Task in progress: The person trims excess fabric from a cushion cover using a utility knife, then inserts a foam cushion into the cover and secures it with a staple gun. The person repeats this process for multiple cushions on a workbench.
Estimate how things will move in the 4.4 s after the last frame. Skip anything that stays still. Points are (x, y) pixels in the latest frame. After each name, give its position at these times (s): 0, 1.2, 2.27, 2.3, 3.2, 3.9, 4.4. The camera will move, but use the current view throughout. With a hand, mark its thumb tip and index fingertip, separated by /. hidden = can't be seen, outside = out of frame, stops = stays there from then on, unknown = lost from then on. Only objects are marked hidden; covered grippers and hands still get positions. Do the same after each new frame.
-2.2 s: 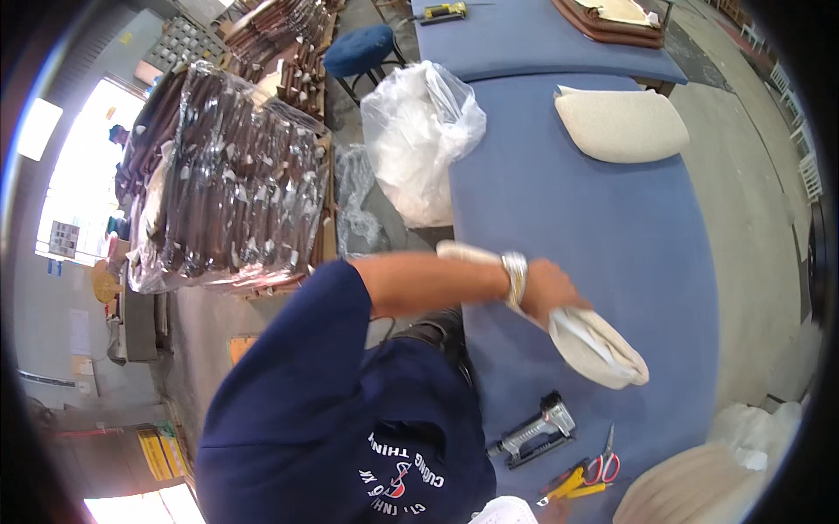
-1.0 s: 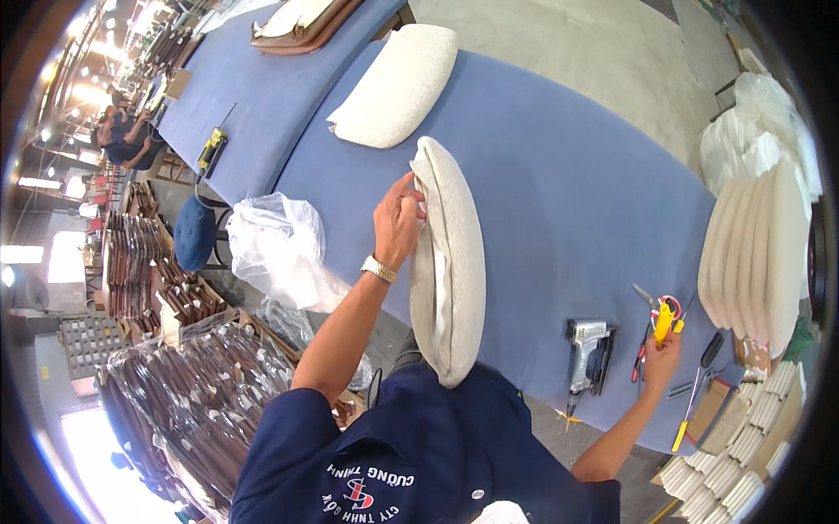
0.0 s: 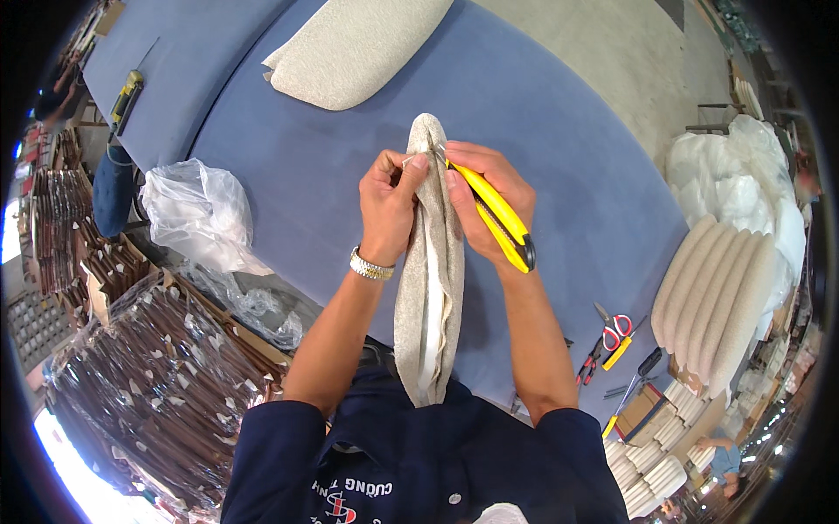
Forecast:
beige fabric-covered cushion: (429, 269) (443, 279) (447, 293) (447, 295) (450, 276) (453, 288) (440, 287)
yellow utility knife: (493, 215) (517, 258) (519, 283) (520, 283) (520, 294) (524, 300) (489, 299)
left hand: (422, 155)/(419, 168) (453, 168)/(452, 178) (480, 202)/(464, 190) (485, 211)/(465, 196) (477, 172)/(474, 195) (491, 216)/(478, 195) (453, 208)/(440, 211)
right hand: (454, 174)/(453, 154) (494, 225)/(491, 204) (496, 250)/(497, 233) (497, 250)/(497, 232) (504, 262)/(505, 243) (503, 267)/(507, 249) (476, 273)/(483, 252)

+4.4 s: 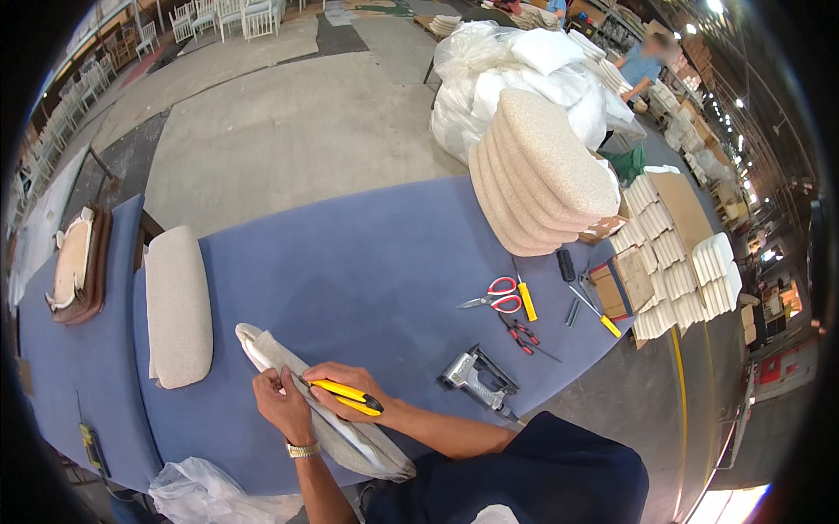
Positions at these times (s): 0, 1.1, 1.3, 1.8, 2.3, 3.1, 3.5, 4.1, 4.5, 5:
beige fabric-covered cushion: (328, 417) (334, 403) (335, 403) (335, 402) (334, 400) (316, 417) (316, 414) (322, 408) (331, 407) (329, 407)
yellow utility knife: (346, 396) (361, 363) (361, 363) (360, 361) (360, 363) (333, 390) (327, 389) (345, 381) (347, 370) (344, 372)
left hand: (284, 371)/(280, 379) (297, 354)/(291, 359) (297, 354)/(291, 360) (298, 352)/(292, 359) (298, 354)/(293, 358) (273, 374)/(272, 383) (275, 370)/(267, 377) (280, 376)/(284, 374) (288, 373)/(290, 378) (285, 370)/(287, 377)
right hand: (318, 391)/(308, 378) (328, 360)/(319, 352) (328, 360)/(319, 352) (329, 359)/(320, 351) (328, 364)/(319, 355) (306, 392)/(303, 380) (303, 393)/(300, 382) (318, 384)/(312, 369) (312, 367)/(304, 353) (312, 370)/(304, 359)

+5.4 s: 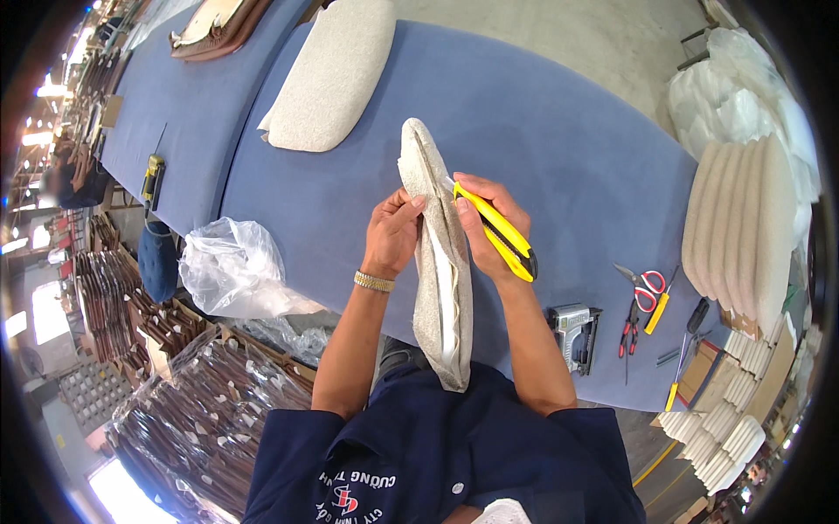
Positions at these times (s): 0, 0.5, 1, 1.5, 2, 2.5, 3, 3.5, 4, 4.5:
beige fabric-covered cushion: (439, 259) (439, 259) (440, 262) (449, 254) (448, 252) (448, 258) (448, 256) (438, 257) (441, 249) (445, 238)
yellow utility knife: (496, 231) (490, 242) (487, 263) (504, 272) (505, 272) (504, 273) (505, 307) (519, 306) stops
beige fabric strip: hidden hidden hidden hidden (443, 175) (450, 171) (446, 166) (497, 193) hidden hidden
left hand: (419, 196)/(418, 200) (420, 194)/(418, 199) (415, 192)/(419, 195) (427, 204)/(432, 212) (424, 189)/(430, 201) (431, 179)/(433, 194) (428, 172)/(433, 182) (493, 198)/(482, 216) (463, 233)/(457, 227) (494, 247)/(478, 233)
right hand: (463, 201)/(462, 185) (461, 210)/(459, 196) (460, 228)/(462, 214) (480, 233)/(481, 220) (483, 235)/(484, 223) (479, 236)/(479, 227) (481, 274)/(484, 266) (502, 281)/(502, 268) (503, 273)/(503, 263) (499, 273)/(500, 261)

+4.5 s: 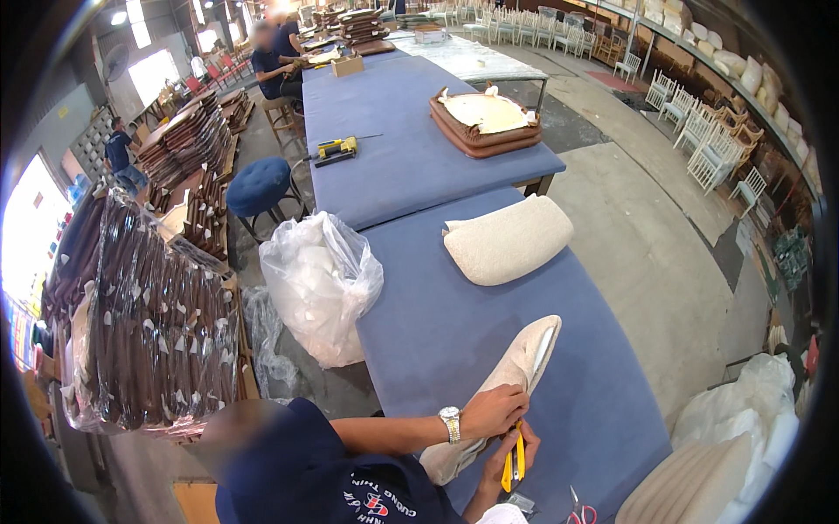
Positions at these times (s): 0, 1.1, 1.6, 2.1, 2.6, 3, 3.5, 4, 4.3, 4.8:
beige fabric-covered cushion: (502, 390) (501, 400) (495, 402) (496, 402) (495, 399) (492, 403) (494, 400) (496, 399) (506, 400) (498, 408)
yellow utility knife: (513, 457) (504, 456) (489, 468) (472, 493) (488, 483) (492, 481) (497, 479) (494, 480) (480, 497) (455, 499)
beige fabric strip: hidden (501, 369) (498, 366) (498, 375) (488, 391) (481, 400) (481, 398) (470, 401) (484, 402) (483, 410)
left hand: (525, 416)/(523, 402) (501, 385)/(497, 388) (492, 384)/(497, 384) (492, 387)/(501, 384) (500, 437)/(489, 423) (500, 439)/(488, 422) (503, 434)/(502, 425) (505, 415)/(497, 419) (502, 407)/(504, 411) (485, 447)/(464, 435)
right hand: (516, 433)/(520, 427) (506, 427)/(514, 422) (493, 439)/(498, 436) (471, 466)/(479, 462) (489, 462)/(495, 454) (493, 459)/(500, 452) (499, 456)/(504, 449) (495, 457)/(499, 452) (478, 472)/(485, 467) (464, 474)/(472, 469)

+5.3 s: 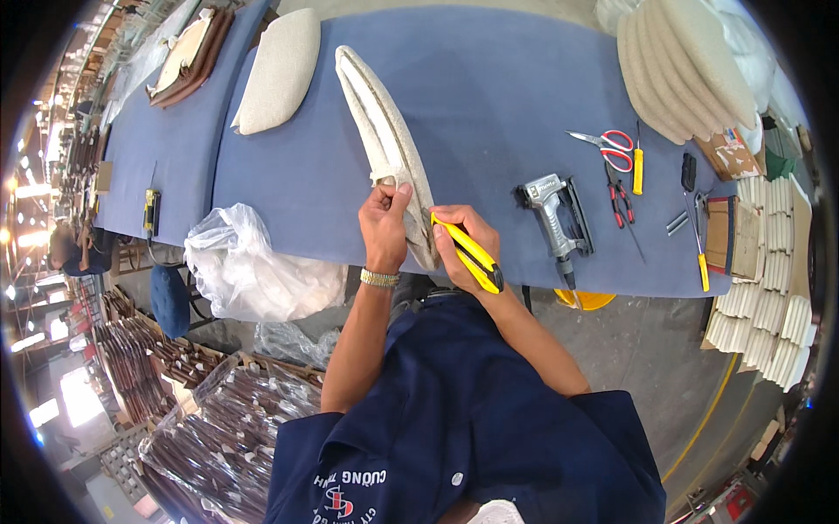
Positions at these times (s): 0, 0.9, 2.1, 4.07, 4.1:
beige fabric-covered cushion: (389, 155) (415, 139) (407, 123) (352, 160) (352, 160)
yellow utility knife: (469, 254) (487, 263) (493, 185) (531, 116) (531, 116)
beige fabric strip: (385, 177) (385, 185) hidden (395, 266) (398, 270)
left hand: (406, 184)/(405, 194) (386, 176)/(395, 186) (412, 146)/(412, 145) (395, 250)/(403, 244) (397, 254)/(405, 248)
right hand: (438, 229)/(441, 219) (446, 255)/(446, 245) (446, 192)/(444, 192) (419, 259)/(397, 245) (416, 267)/(397, 250)

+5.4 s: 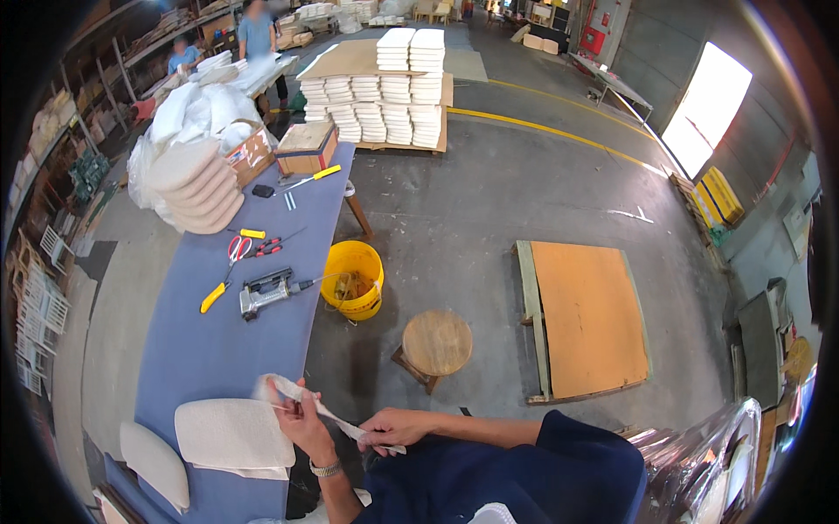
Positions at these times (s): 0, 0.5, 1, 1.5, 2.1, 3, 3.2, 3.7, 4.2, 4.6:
beige fabric strip: (321, 410) (332, 439) (376, 404) (364, 411) (367, 394) (466, 400) (462, 398) (453, 393) (417, 393) (433, 363)
left hand: (301, 392)/(285, 378) (303, 433)/(293, 422) (383, 417)/(381, 412) (367, 412)/(364, 410) (372, 395)/(366, 391) outside/(465, 504) outside/(441, 513) (317, 404)/(327, 383) (268, 506)/(265, 513) (263, 484)/(271, 477)
right hand: (361, 441)/(364, 452) (357, 445)/(360, 449) (367, 388)/(369, 394) (377, 395)/(370, 400) (367, 395)/(358, 392) (463, 403)/(467, 399) (476, 421)/(480, 414) (454, 399)/(453, 395) (418, 398)/(421, 391) (434, 365)/(439, 354)

